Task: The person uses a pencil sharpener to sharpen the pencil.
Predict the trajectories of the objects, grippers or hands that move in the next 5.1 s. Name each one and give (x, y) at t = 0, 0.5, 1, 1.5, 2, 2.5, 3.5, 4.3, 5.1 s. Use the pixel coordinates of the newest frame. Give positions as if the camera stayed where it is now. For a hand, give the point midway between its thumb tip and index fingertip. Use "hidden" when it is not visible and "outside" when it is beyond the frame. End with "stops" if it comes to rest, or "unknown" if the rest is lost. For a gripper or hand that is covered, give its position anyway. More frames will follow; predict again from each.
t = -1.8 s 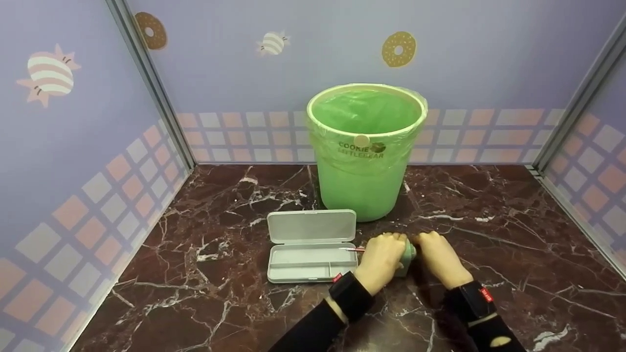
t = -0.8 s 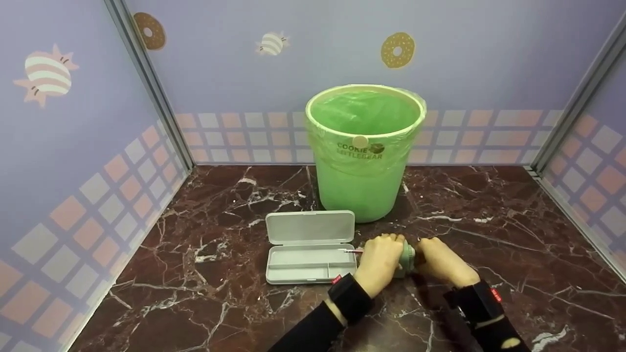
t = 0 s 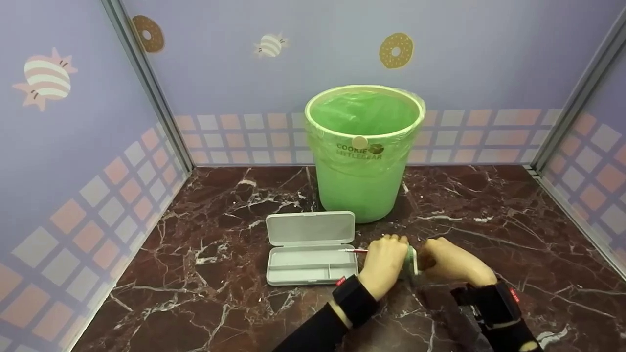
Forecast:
right hand: (420, 271) (421, 262) (418, 249) (414, 236) (410, 237) (410, 240) (414, 249) (415, 262) (424, 270)

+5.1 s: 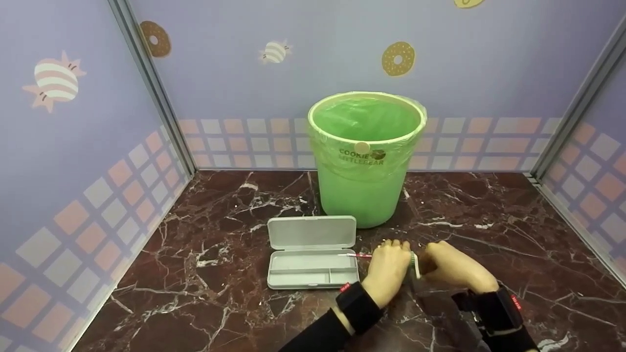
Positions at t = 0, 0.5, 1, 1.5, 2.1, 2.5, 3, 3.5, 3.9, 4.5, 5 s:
right hand: (425, 275) (421, 269) (418, 263) (416, 250) (413, 239) (412, 243) (412, 250) (415, 254) (415, 263) (419, 274) (422, 275)

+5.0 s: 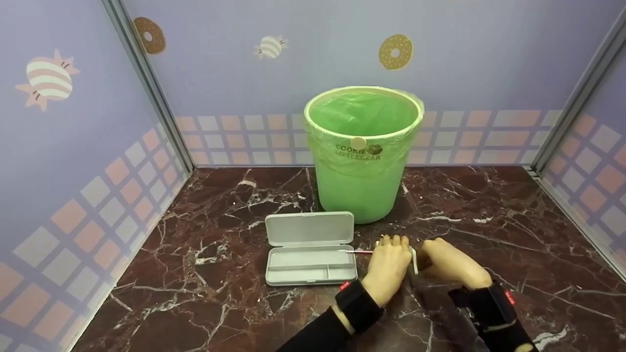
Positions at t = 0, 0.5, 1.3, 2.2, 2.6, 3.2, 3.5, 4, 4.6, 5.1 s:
right hand: (420, 270) (420, 263) (413, 242) (410, 234) (410, 236) (410, 243) (411, 246) (417, 264) stops

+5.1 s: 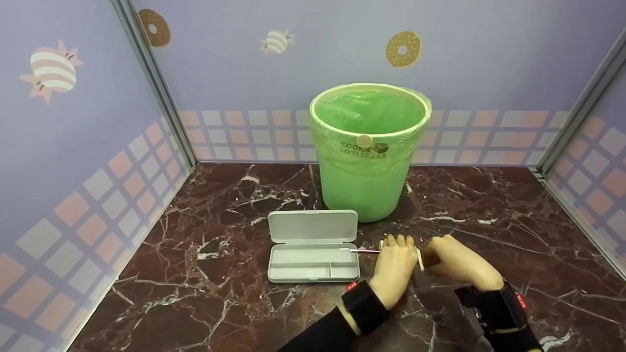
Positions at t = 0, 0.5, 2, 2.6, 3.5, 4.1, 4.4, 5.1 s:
right hand: (424, 267) (424, 261) (417, 239) (415, 234) (411, 239) (418, 248) (417, 256) (427, 269)

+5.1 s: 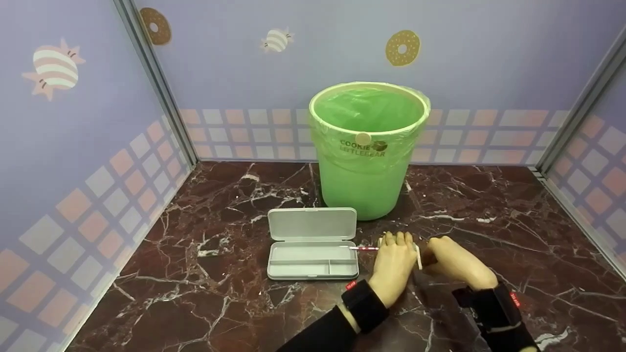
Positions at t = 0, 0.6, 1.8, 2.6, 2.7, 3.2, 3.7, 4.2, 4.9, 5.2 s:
right hand: (425, 266) (423, 259) (412, 232) (418, 247) (417, 251) (423, 268) (423, 265) (421, 259) (420, 246) (418, 236)

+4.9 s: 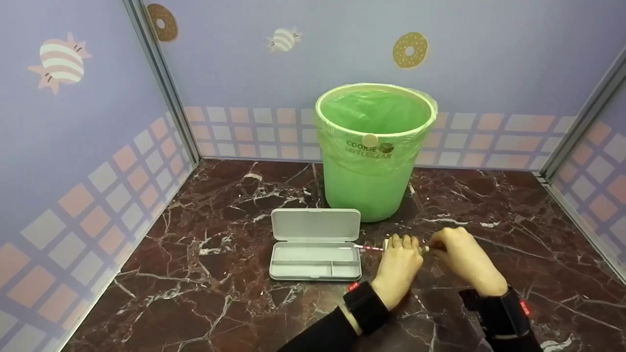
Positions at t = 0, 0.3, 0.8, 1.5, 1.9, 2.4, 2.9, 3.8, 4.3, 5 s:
right hand: (424, 250) (422, 239) (417, 235) (418, 246) (419, 259) (424, 270) (427, 267) (424, 246) (420, 235) (416, 242)

